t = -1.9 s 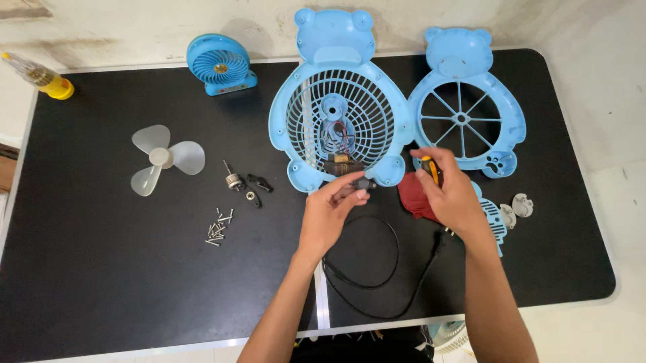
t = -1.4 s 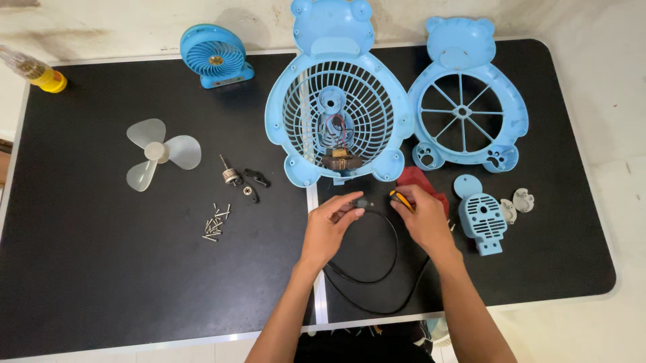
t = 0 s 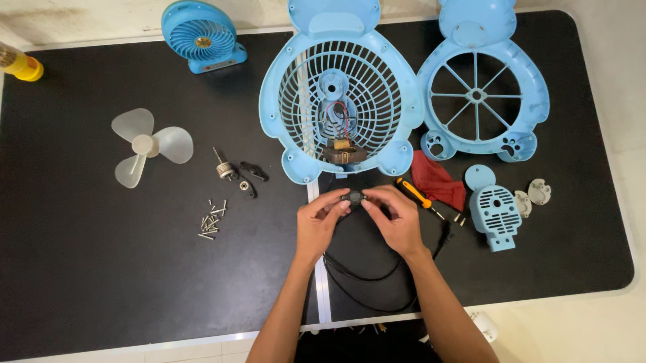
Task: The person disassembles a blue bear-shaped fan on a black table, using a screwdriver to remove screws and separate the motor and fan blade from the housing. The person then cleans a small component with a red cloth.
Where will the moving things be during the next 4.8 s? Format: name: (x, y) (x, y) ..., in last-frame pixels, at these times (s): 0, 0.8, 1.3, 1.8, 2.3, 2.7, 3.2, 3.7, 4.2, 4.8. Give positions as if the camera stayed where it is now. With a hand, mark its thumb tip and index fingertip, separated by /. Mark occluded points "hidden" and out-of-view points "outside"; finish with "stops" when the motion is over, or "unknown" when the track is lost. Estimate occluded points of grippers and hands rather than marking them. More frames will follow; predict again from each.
black plastic motor bearing bracket: (354, 198) (362, 192) (364, 193) (371, 199) (375, 203) (386, 196) (390, 194) (370, 201) stops
left hand: (346, 204)/(346, 190) (351, 198)/(351, 184) (350, 195)/(349, 186) (343, 197)/(342, 187) (355, 208)/(359, 197) (349, 207)/(351, 205) (284, 205)/(281, 201) (278, 211)/(271, 204) (363, 227)/(364, 207) (367, 223)/(368, 207)
right hand: (364, 204)/(365, 192) (372, 201)/(373, 186) (375, 202)/(374, 186) (382, 204)/(380, 192) (382, 209)/(385, 195) (395, 202)/(397, 188) (399, 199)/(400, 187) (378, 208)/(380, 194) (371, 218)/(372, 201) (369, 221)/(368, 201)

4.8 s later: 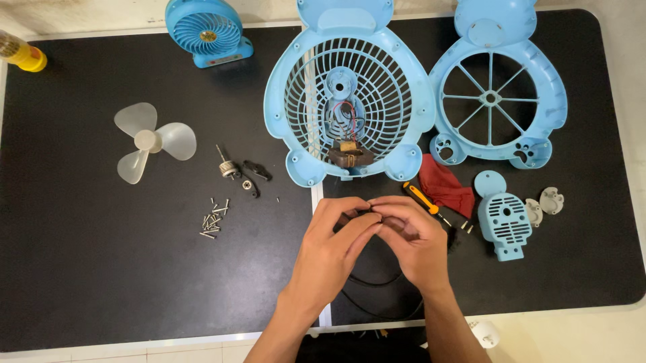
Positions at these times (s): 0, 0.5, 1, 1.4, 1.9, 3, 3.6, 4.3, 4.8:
small black bearing cap: hidden hidden hidden hidden hidden (345, 211) (315, 216) (308, 200) (308, 200)
left hand: (374, 231)/(376, 215) (374, 228)/(374, 213) (372, 234)/(369, 218) (370, 233)/(370, 213) (366, 231)/(367, 217) (340, 215)/(338, 204) (316, 222)/(314, 211) (371, 241)/(364, 211) (362, 231)/(357, 216)
right hand: (376, 227)/(376, 207) (373, 227)/(375, 209) (376, 227)/(376, 209) (385, 224)/(386, 210) (384, 227)/(385, 214) (386, 227)/(390, 209) (387, 221)/(391, 201) (382, 235)/(386, 217) (384, 226)/(387, 215)

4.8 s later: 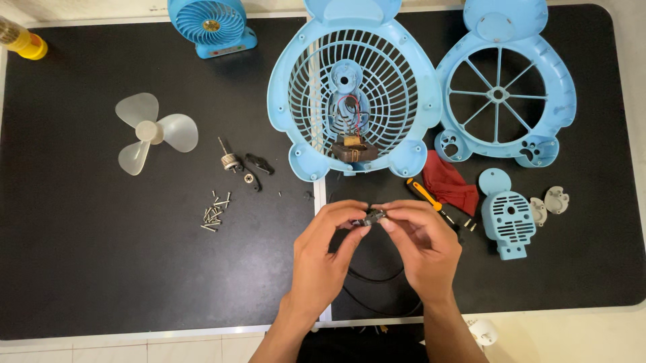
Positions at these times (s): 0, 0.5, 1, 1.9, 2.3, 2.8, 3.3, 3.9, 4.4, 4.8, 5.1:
black plastic motor bearing bracket: (372, 217) (372, 218) (372, 220) (365, 213) (335, 197) (327, 196) (364, 218) (370, 226) (372, 227) (339, 224) (309, 222)
left hand: (365, 229)/(360, 213) (361, 228)/(360, 221) (361, 230)/(359, 219) (357, 222)/(350, 212) (337, 209)/(330, 193) (333, 204)/(330, 190) (374, 227)/(368, 209) (381, 229)/(382, 218) (390, 227)/(388, 221) (353, 219)/(356, 213) (313, 217)/(317, 213)
right hand: (387, 224)/(391, 212) (384, 223)/(379, 217) (384, 225)/(383, 222) (379, 219)/(378, 212) (392, 202)/(392, 196) (388, 235)/(391, 228) (424, 238)/(427, 229) (446, 251)/(456, 242) (419, 265)/(422, 258) (403, 263)/(409, 259) (398, 259)/(403, 257)

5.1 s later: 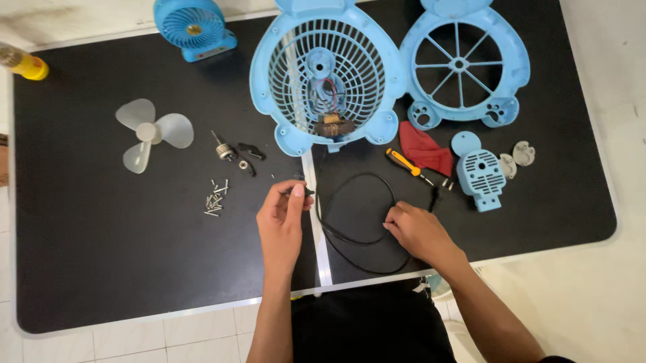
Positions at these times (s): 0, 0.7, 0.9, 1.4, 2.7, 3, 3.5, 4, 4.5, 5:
black plastic motor bearing bracket: (298, 193) (244, 202) (236, 209) (238, 211) (350, 192) (359, 198) (352, 190) (351, 193) stops
red cloth: (425, 150) (425, 150) (425, 150) (425, 150) (383, 177) (353, 203) (349, 197) (348, 190) (362, 182) (353, 184)
left hand: (300, 188)/(305, 185) (251, 204)/(244, 191) (242, 210)/(238, 198) (246, 210)/(238, 196) (352, 205)/(347, 184) (357, 214)/(356, 191) (349, 205)/(347, 186) (347, 207)/(344, 189) (350, 206)/(350, 184) (350, 207)/(350, 188)
right hand: (387, 226)/(392, 224) (290, 192)/(295, 190) (269, 187)/(273, 186) (270, 185)/(274, 183) (400, 183)/(411, 182) (357, 207)/(358, 189) (355, 206)/(359, 188) (351, 201)/(357, 190) (356, 191)/(361, 184) (349, 195)/(350, 184)

